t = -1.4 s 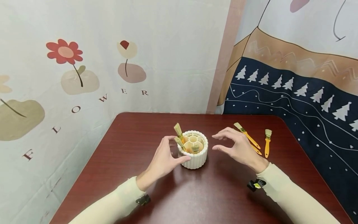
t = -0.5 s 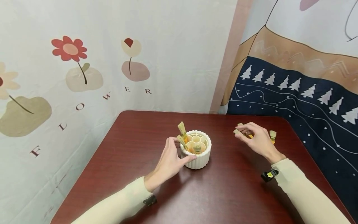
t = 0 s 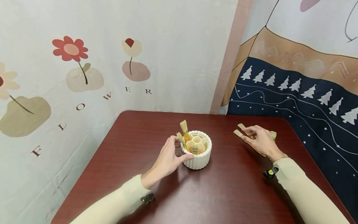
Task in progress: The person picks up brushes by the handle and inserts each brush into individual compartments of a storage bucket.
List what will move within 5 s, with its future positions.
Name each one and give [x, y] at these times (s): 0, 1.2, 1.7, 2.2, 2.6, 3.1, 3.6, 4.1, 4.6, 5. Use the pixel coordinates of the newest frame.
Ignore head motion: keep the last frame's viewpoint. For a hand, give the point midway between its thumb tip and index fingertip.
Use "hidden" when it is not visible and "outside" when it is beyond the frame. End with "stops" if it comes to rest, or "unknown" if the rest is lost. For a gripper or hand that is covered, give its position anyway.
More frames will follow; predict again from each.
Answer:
yellow-handled brush: [248, 141] [248, 141] [248, 141] [248, 141] [247, 142] [242, 139] [236, 138] [232, 139] [226, 136] [222, 135]
right hand: [238, 134] [238, 139] [238, 138] [238, 138] [237, 136] [233, 134] [229, 133] [226, 134] [221, 134] [218, 134]

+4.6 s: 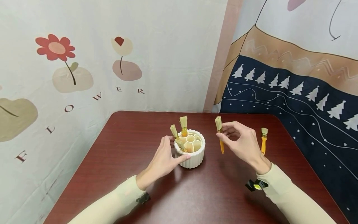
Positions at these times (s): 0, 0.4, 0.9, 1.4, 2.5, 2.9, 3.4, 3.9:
yellow-handled brush: [220, 135] [217, 134] [212, 133] [205, 137] [199, 144] [199, 144] stops
right hand: [215, 132] [212, 133] [209, 134] [203, 137] [196, 148] stops

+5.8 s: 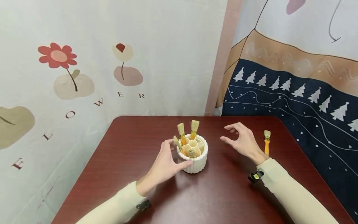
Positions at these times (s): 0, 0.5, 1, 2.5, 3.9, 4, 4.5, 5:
yellow-handled brush: [247, 137] [247, 137] [245, 136] [245, 137] [237, 135] [235, 135] [230, 135] [227, 136]
right hand: [219, 134] [224, 131] [231, 130] [237, 134] [229, 130] [228, 130] [224, 130] [220, 131]

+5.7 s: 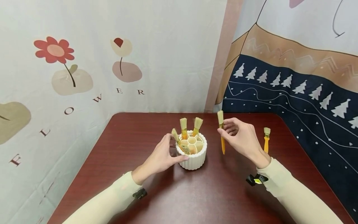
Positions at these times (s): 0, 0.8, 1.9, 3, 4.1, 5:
yellow-handled brush: [222, 133] [214, 134] [209, 133] [208, 139] [203, 147] [202, 148]
right hand: [216, 127] [210, 132] [205, 134] [204, 141] [198, 150] [197, 151]

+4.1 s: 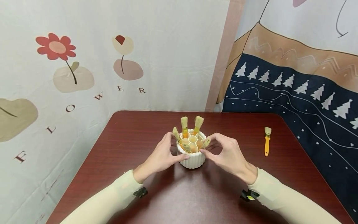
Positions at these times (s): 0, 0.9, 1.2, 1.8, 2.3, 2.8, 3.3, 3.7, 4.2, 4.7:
right hand: [199, 149] [198, 150] [198, 150] [200, 149] [210, 143] [226, 132] [242, 131] [255, 135] [261, 138] [261, 138]

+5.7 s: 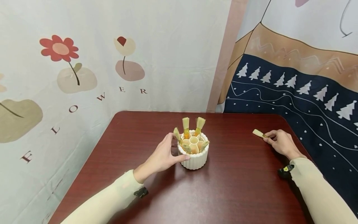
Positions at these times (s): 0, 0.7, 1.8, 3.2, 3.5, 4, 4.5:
yellow-handled brush: [268, 139] [258, 133] [241, 131] [221, 130] [219, 131] [216, 130] [211, 132]
right hand: [261, 138] [250, 131] [234, 128] [218, 130] [216, 130] [214, 129] [211, 130]

